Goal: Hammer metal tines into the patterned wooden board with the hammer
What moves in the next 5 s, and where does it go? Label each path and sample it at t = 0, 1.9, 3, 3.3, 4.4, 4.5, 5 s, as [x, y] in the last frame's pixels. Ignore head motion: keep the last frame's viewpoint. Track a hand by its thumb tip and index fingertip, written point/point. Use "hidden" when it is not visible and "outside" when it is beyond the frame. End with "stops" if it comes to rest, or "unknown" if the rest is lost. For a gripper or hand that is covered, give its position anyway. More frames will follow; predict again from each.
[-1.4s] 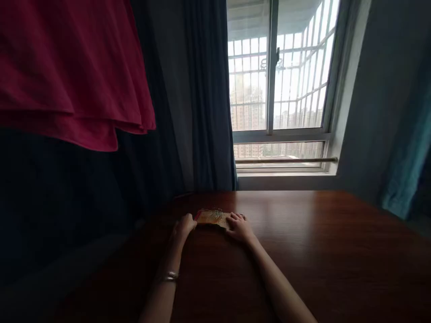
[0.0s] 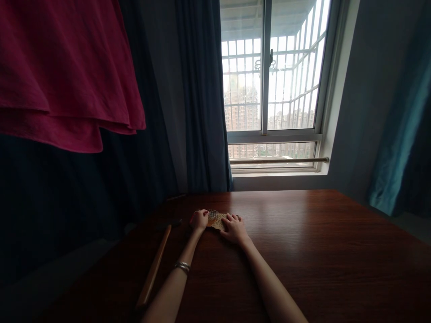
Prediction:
metal nail: hidden hidden hidden hidden [212, 208] [214, 206] [183, 231]

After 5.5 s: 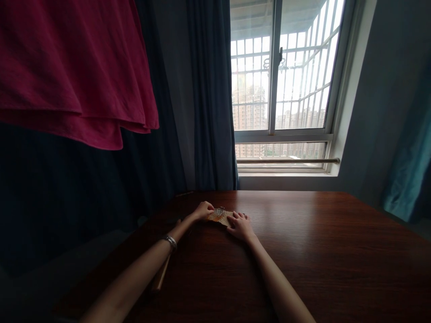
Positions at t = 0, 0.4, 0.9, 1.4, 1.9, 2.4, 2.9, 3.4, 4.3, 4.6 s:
metal nail: hidden hidden hidden hidden [219, 210] [220, 207] [191, 230] hidden hidden hidden
metal nail: hidden hidden hidden hidden hidden hidden hidden hidden [218, 207] [199, 220]
left hand: [214, 212]/[215, 212] [221, 211]/[223, 212] [221, 209]/[222, 212] [220, 209]/[221, 212] [220, 211]/[221, 212] [218, 206]/[219, 207] [192, 233]/[187, 229] [217, 214]/[219, 212] [218, 206]/[218, 208] [200, 223]/[199, 220]

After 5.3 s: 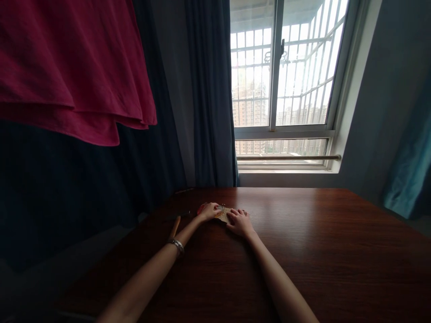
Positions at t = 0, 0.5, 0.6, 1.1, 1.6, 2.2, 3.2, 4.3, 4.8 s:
metal nail: hidden hidden hidden hidden hidden [225, 206] [199, 225] hidden hidden
left hand: [220, 211]/[220, 208] [223, 208]/[224, 210] [224, 205]/[225, 207] [203, 223]/[200, 222] [213, 213]/[212, 213] [226, 205]/[227, 206] [204, 222]/[199, 231] [191, 254]/[194, 242] [208, 237]/[211, 225]

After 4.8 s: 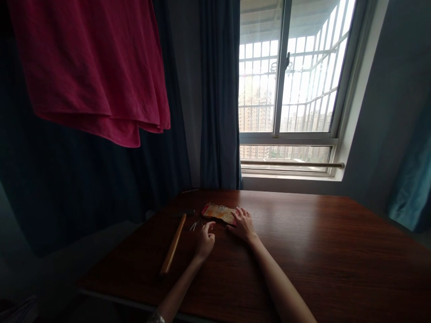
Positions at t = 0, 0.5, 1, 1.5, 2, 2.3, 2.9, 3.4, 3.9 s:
patterned board with red markings: [224, 214] [227, 213] [253, 217] [269, 230] stops
left hand: [211, 235]/[215, 224] [214, 225]/[211, 214] [224, 219]/[220, 209] [250, 219]/[250, 213] [258, 233]/[255, 218] [258, 235]/[257, 220] [258, 237]/[258, 222] [225, 212]/[225, 210] unknown
right hand: [230, 226]/[232, 212] [230, 225]/[232, 219] [261, 227]/[261, 224] [283, 244]/[281, 239] [282, 242]/[280, 228] [282, 240]/[280, 227] [282, 240]/[279, 230] [286, 234]/[283, 224] [286, 235]/[281, 230]

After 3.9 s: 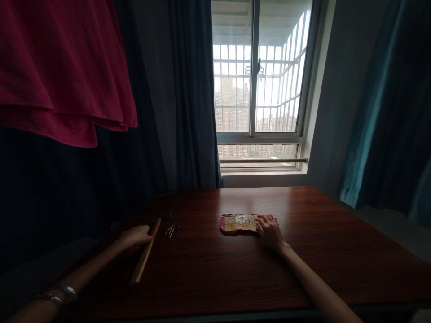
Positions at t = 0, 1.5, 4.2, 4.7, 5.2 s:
wooden-handled hammer: [149, 246] [149, 246] [225, 187] [266, 201] [272, 202]
right hand: [259, 224]/[255, 221] [259, 228]/[255, 224] [225, 203]/[223, 195] [261, 206]/[266, 213] [265, 209]/[270, 217]

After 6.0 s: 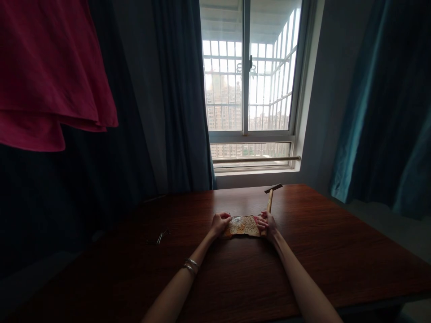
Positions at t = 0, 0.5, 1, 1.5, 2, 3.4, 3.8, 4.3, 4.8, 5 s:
wooden-handled hammer: [269, 205] [268, 203] [259, 209] [249, 216] [246, 222] [244, 224] [243, 225] [244, 221] [242, 224] [241, 226]
right hand: [261, 212]/[267, 219] [261, 209]/[263, 215] [255, 215]/[255, 218] [254, 220]/[252, 232] [251, 227]/[251, 239] [248, 225]/[246, 238] [248, 227]/[247, 240] [248, 227]/[246, 239] [247, 229]/[245, 241] [246, 231]/[244, 243]

